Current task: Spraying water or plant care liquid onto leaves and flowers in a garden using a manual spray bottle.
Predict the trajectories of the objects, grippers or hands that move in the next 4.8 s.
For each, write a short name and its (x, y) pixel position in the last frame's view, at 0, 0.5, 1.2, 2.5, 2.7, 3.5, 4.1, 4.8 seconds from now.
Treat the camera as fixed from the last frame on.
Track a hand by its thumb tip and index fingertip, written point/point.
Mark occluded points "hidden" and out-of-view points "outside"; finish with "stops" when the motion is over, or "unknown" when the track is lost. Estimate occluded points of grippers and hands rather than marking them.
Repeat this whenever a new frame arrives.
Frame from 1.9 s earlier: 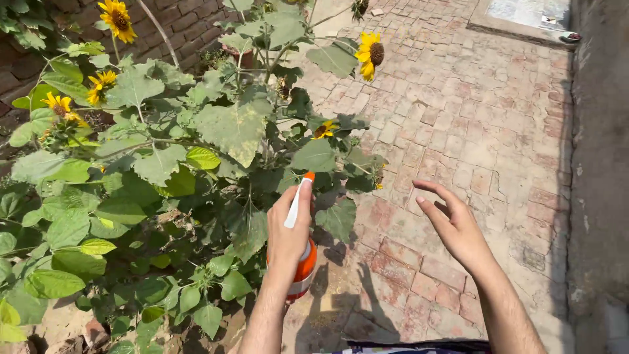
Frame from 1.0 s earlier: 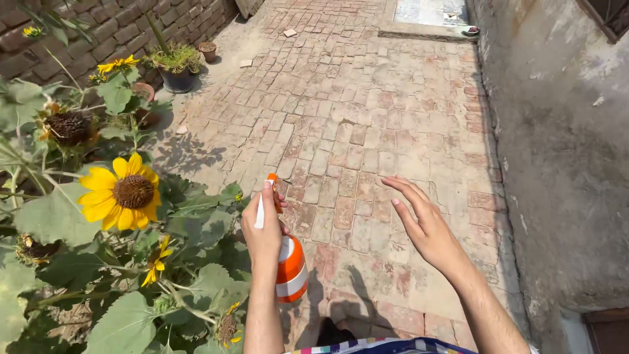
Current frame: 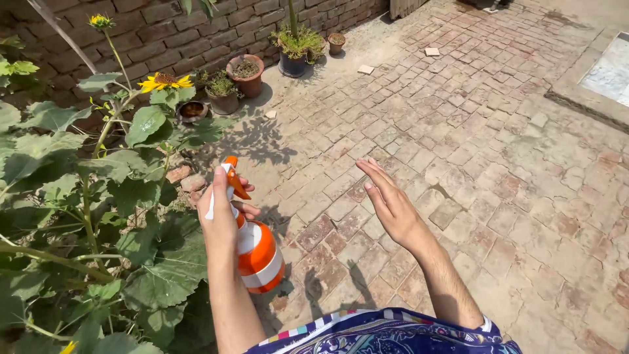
orange and white spray bottle: (252, 239) (342, 195) (318, 93) (280, 51) (270, 69) (249, 63) (258, 56) (253, 55)
left hand: (216, 170)/(244, 182) (305, 136)/(319, 149) (300, 43)/(311, 60) (243, 11)/(248, 30) (231, 33)/(239, 52) (205, 25)/(213, 51) (210, 29)/(218, 52) (204, 23)/(219, 49)
right hand: (368, 186)/(361, 164) (429, 119)/(420, 119) (357, 39)/(347, 35) outside/(244, 5) (252, 1)/(235, 14) (213, 19)/(194, 26) (202, 26)/(185, 32) (193, 24)/(175, 26)

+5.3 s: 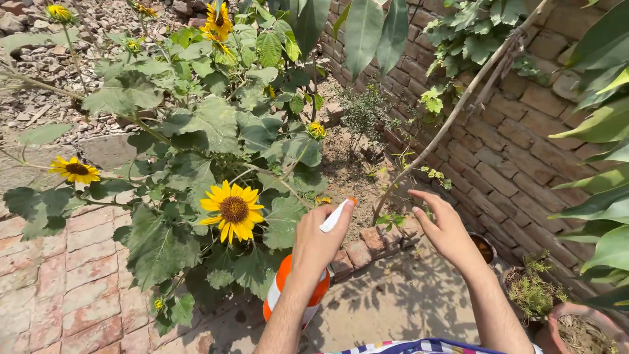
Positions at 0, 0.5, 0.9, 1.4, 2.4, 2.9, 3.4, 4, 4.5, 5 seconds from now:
orange and white spray bottle: (303, 273) (319, 250) (338, 225) (353, 200) (321, 203) (321, 196) (325, 177) (325, 169) (328, 164) (333, 168)
left hand: (350, 203)/(339, 222) (354, 207)/(345, 218) (356, 185)/(352, 195) (367, 168)/(366, 177) (320, 171)/(315, 181) (314, 165)/(318, 180) (325, 149)/(325, 160) (333, 143)/(333, 154) (338, 136)/(336, 145) (342, 148)/(344, 153)
right hand: (414, 210)/(412, 191) (410, 224)/(410, 206) (408, 208)/(406, 194) (413, 185)/(412, 175) (378, 177)/(374, 168) (367, 164)/(364, 158) (366, 164)/(362, 155) (369, 153)/(365, 149) (369, 146)/(364, 146) (371, 152)/(373, 142)

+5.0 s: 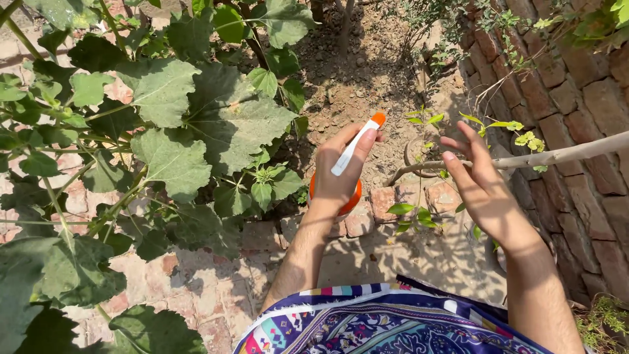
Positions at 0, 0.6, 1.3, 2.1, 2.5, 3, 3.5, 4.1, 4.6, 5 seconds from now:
orange and white spray bottle: (339, 177) (270, 222) (271, 232) (285, 245) (273, 245) (270, 256) (277, 254) (288, 261) (297, 254) (300, 249)
left hand: (371, 134)/(377, 138) (321, 181)/(317, 188) (327, 182)/(313, 197) (328, 187)/(311, 200) (313, 192)/(304, 210) (301, 188)/(290, 206) (311, 192)/(306, 214) (324, 199)/(310, 218) (333, 196)/(319, 211) (352, 202)/(334, 218)
right hand: (446, 160)/(461, 123) (427, 170)/(419, 155) (426, 180)/(413, 171) (425, 181)/(415, 170) (427, 178)/(416, 170) (423, 179)/(408, 169) (428, 182)/(416, 173) (461, 205)/(446, 194) (462, 218)/(451, 206) (455, 217)/(441, 208)

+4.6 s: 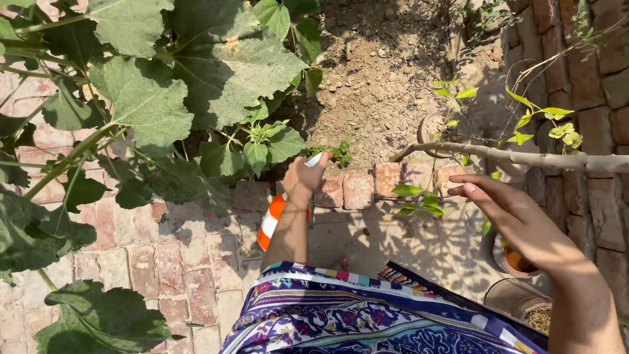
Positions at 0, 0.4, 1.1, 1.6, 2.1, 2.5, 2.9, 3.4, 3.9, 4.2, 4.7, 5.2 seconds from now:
orange and white spray bottle: (283, 210) (287, 206) (324, 187) (309, 201) (368, 151) (379, 152) (389, 144) (408, 159) (393, 187) (413, 190) (416, 185) (406, 203)
left hand: (327, 154)/(310, 168) (347, 162)/(326, 177) (354, 149)/(347, 157) (329, 157)/(327, 176) (411, 122)/(402, 124) (425, 150)/(392, 111) (450, 172)/(434, 103) (357, 104)/(362, 101) (351, 104)/(358, 109) (355, 109)/(358, 111) (353, 104)/(357, 107) (340, 110)/(348, 116)
right hand: (472, 192)/(459, 178) (466, 191)/(449, 179) (445, 222)/(428, 194) (446, 191)/(431, 179) (386, 172)/(411, 123) (371, 163)/(400, 125) (392, 145)/(411, 127) (431, 129)/(414, 128) (397, 142)/(387, 152) (404, 139)/(399, 142) (402, 141)/(406, 147) (404, 149)/(392, 162)

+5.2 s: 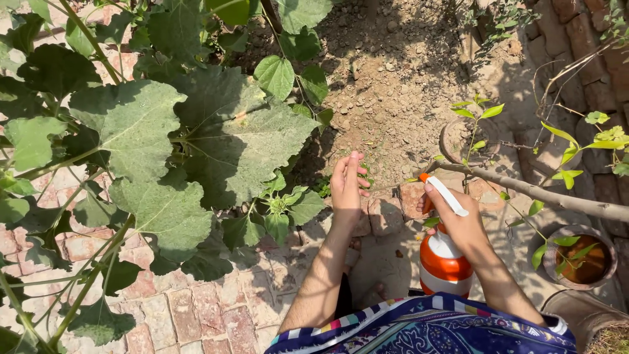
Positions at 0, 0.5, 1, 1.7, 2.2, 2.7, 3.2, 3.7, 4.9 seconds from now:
orange and white spray bottle: (444, 248) (452, 248) (454, 248) (438, 235) (444, 226) (473, 207) (596, 238) outside outside
left hand: (352, 156)/(363, 157) (347, 151)/(363, 154) (348, 152)/(365, 157) (347, 150)/(365, 158) (351, 146)/(370, 154) (461, 225)/(476, 157) outside unknown
right hand: (430, 187)/(421, 200) (429, 186)/(434, 203) (424, 188)/(429, 212) (432, 181)/(427, 199) (435, 184)/(431, 199) (476, 181)/(480, 168) (544, 240)/outside outside unknown

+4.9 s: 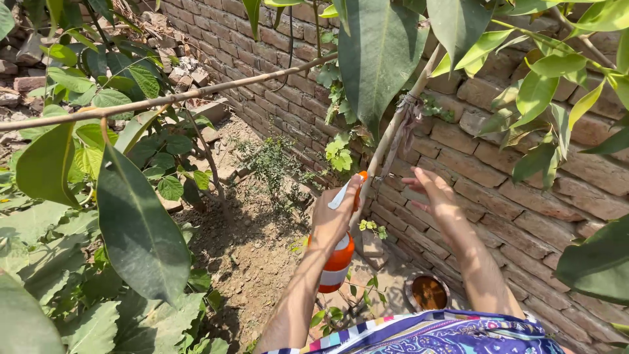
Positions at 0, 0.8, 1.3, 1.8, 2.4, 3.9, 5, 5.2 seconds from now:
orange and white spray bottle: (336, 246) (315, 312) outside outside outside outside outside outside
left hand: (358, 180)/(358, 209) (333, 228)/(336, 262) (305, 276)/(310, 306) (259, 286)/(294, 280) (286, 321)/(282, 312) (287, 313)/(295, 304) (343, 294)/(335, 309) (323, 320)/(316, 288)
right hand: (421, 171)/(412, 170) (402, 251)/(391, 241) (387, 316)/(376, 299) outside/(314, 339) outside outside outside/(309, 344) outside/(306, 330)

